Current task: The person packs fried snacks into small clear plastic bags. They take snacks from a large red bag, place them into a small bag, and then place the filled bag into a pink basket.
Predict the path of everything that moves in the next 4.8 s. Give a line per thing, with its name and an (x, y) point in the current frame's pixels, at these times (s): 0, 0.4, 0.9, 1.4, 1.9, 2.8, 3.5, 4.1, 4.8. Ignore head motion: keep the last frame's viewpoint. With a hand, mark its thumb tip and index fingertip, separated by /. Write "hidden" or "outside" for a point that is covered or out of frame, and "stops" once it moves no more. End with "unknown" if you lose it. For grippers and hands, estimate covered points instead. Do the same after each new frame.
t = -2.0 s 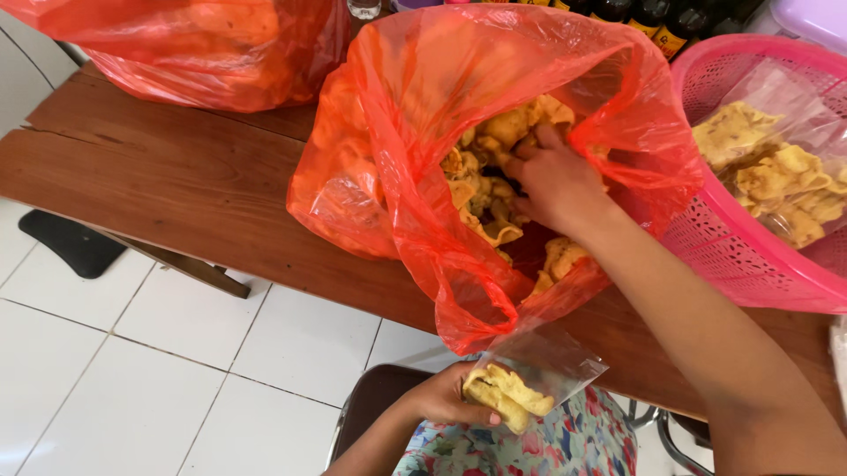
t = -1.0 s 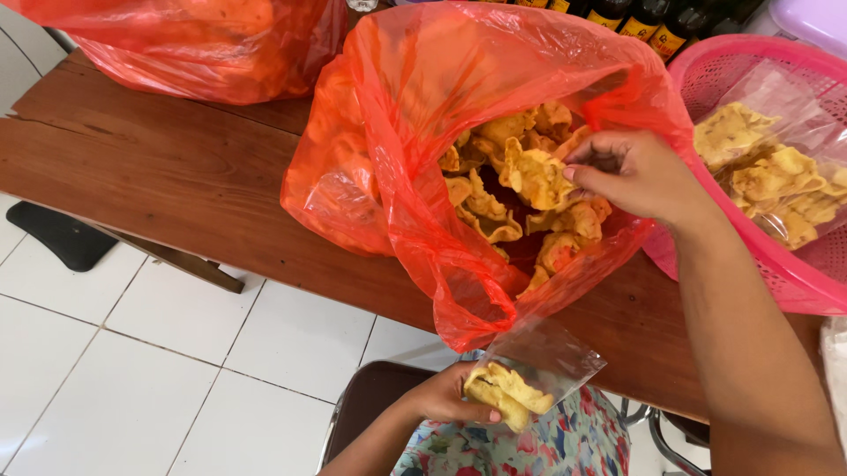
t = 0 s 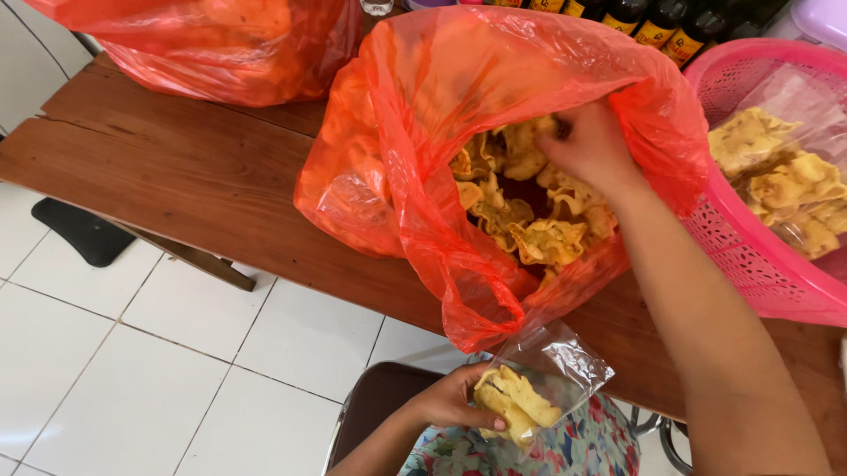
small clear plastic bag of fried snacks: (535, 390) (540, 389) (541, 390) (539, 394) (557, 386) (602, 412) (554, 432) (521, 464) outside
oblong pale yellow fried snack: hidden hidden hidden (522, 160) (665, 288) (637, 402) (573, 412) (538, 456) outside
left hand: (502, 428)/(519, 387) (506, 426)/(524, 384) (508, 427)/(526, 380) (503, 434)/(521, 382) (524, 425)/(534, 359) (567, 443)/(597, 366) (536, 462)/(549, 385) (530, 437)/(546, 426) (570, 462)/(573, 455)
right hand: (541, 140)/(544, 125) (580, 85)/(584, 72) (513, 166)/(524, 152) (549, 176)/(553, 150) (715, 296)/(680, 260) (669, 376)/(637, 380) (586, 401)/(571, 379) (551, 448)/(554, 427) outside

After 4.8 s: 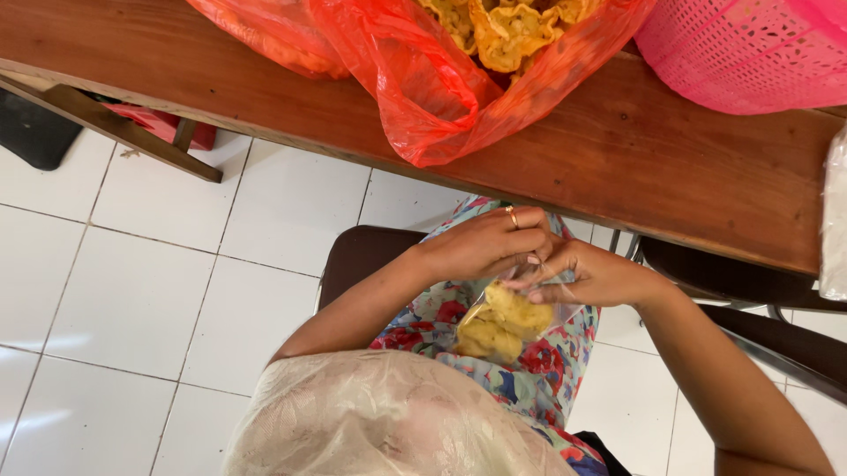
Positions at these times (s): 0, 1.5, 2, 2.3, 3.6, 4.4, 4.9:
small clear plastic bag of fried snacks: (506, 312) (506, 237) (495, 223) (484, 225) (466, 228) (460, 220) (459, 228)
left hand: (534, 264)/(536, 256) (474, 217)/(514, 227) (449, 219)/(502, 214) (444, 225)/(486, 217) (426, 224)/(474, 217) (419, 216)/(473, 209) (419, 226)/(471, 217)
right hand: (531, 305)/(509, 289) (542, 215)/(544, 211) (571, 65)/(567, 61) outside outside outside outside

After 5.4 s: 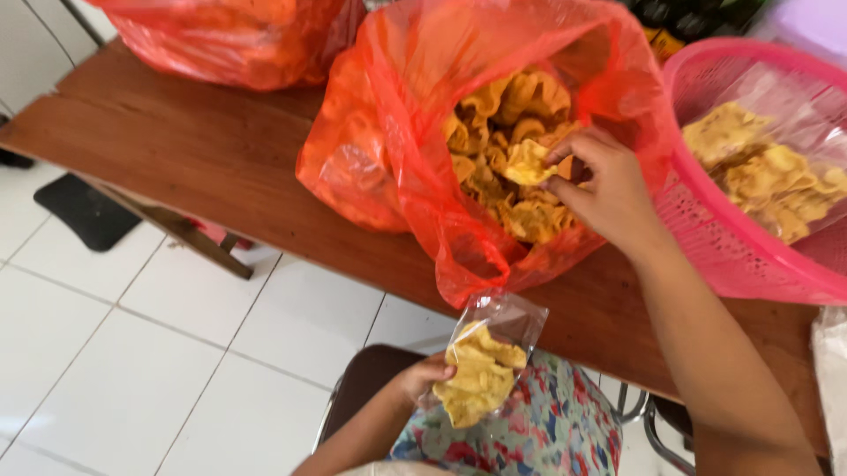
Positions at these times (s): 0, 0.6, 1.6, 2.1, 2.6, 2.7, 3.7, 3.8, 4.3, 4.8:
small clear plastic bag of fried snacks: (486, 362) (517, 382) (540, 414) (545, 425) (532, 404) (531, 409) (500, 442) (500, 446) (505, 459) (505, 463)
small yellow fried snack: (529, 163) (582, 336) (579, 420) (589, 433) (562, 408) (561, 416) (529, 453) (532, 457) outside outside
left hand: (450, 371)/(501, 351) (487, 404)/(527, 369) (524, 419)/(552, 388) (529, 428)/(558, 395) (517, 422)/(545, 383) (518, 422)/(543, 376) (501, 464)/(521, 398) outside/(517, 415) outside/(527, 431) outside/(529, 439)
right hand: (546, 185)/(554, 160) (602, 343)/(579, 317) (605, 420)/(583, 412) (591, 423)/(562, 416) (571, 408)/(555, 390) (566, 410)/(548, 396) (540, 443)/(523, 418) (542, 449)/(527, 429) outside/(549, 461) outside

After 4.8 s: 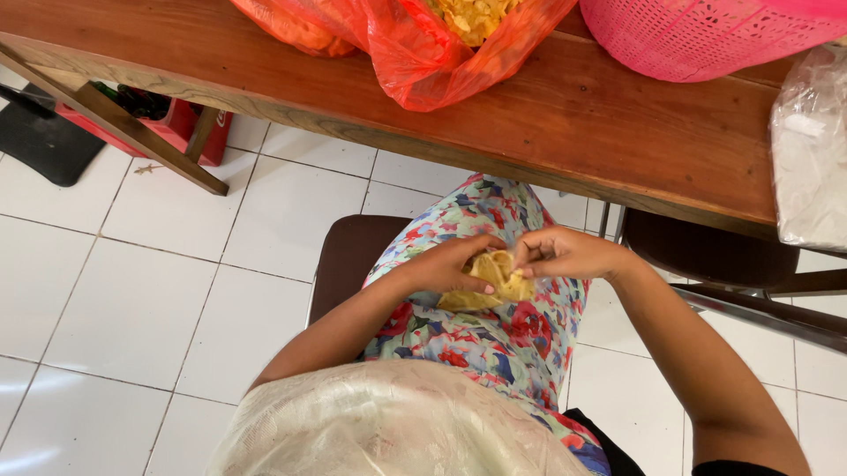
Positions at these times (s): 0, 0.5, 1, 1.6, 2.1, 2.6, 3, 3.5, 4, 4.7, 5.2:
small clear plastic bag of fried snacks: (484, 279) (475, 267) (471, 268) (470, 269) (473, 267) (517, 224) outside outside stops
small empty clear plastic bag: hidden hidden hidden hidden hidden hidden hidden hidden hidden outside (789, 121)
left hand: (489, 294)/(502, 247) (481, 243)/(495, 216) (481, 237)/(481, 232) (497, 224)/(495, 221) (498, 250)/(502, 237) (510, 163)/(538, 177) (532, 137)/(561, 146) (563, 128)/(576, 136) (558, 131)/(570, 142) (555, 130)/(567, 140) (603, 141)/(612, 95)
right hand: (521, 274)/(517, 274) (495, 245)/(493, 231) (498, 250)/(486, 243) (502, 250)/(492, 242) (513, 248)/(508, 242) (560, 192)/(555, 178) outside outside (845, 121)/outside outside (832, 120)/(845, 99)

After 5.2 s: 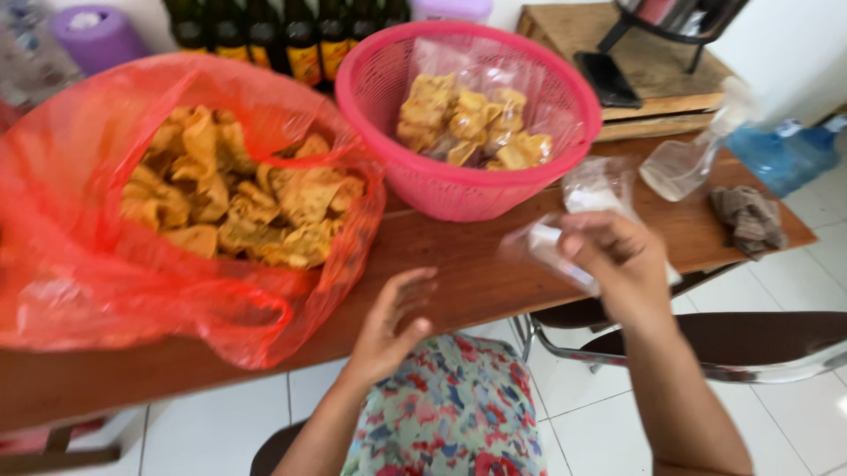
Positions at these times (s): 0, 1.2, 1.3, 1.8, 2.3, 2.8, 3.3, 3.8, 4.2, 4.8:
small empty clear plastic bag: (549, 251) (459, 397) (460, 398) (460, 399) (452, 417) (443, 417) (440, 417) (434, 372) (398, 448) (376, 382)
left hand: (431, 320)/(423, 272) (461, 382)/(438, 330) (459, 383)/(438, 331) (459, 386)/(439, 335) (444, 378)/(425, 330) (438, 379)/(418, 332) (447, 383)/(426, 327) (394, 388)/(388, 355) (386, 457)/(418, 346) (384, 434)/(400, 376)
right hand: (572, 245)/(572, 227) (466, 369)/(465, 354) (468, 367)/(466, 346) (466, 364)/(468, 353) (463, 375)/(461, 371) (457, 377)/(455, 373) (451, 398)/(452, 366) (492, 368)/(487, 374) (440, 467)/(449, 445) (397, 413)/(403, 402)

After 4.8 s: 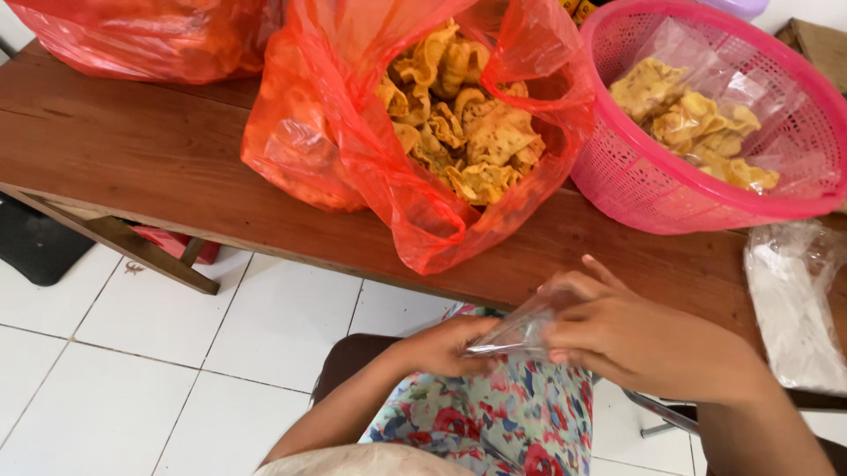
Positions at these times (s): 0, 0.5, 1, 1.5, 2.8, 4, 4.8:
small empty clear plastic bag: (516, 333) (442, 322) (424, 300) (438, 311) (466, 373) (430, 313) (433, 327)
large flat speckled fried snack: (498, 132) (498, 132) (492, 127) (519, 125) (532, 258) (473, 120) (457, 118)
left hand: (490, 380)/(521, 340) (429, 342)/(489, 298) (389, 315)/(456, 273) (397, 318)/(475, 279) (467, 363)/(510, 327) (433, 311)/(465, 288) (412, 331)/(471, 290)
right hand: (556, 367)/(559, 361) (469, 344)/(473, 334) (512, 149)/(485, 101) (534, 116)/(520, 94) (542, 253)/(535, 225) (486, 161)/(484, 148) (468, 102)/(454, 71)

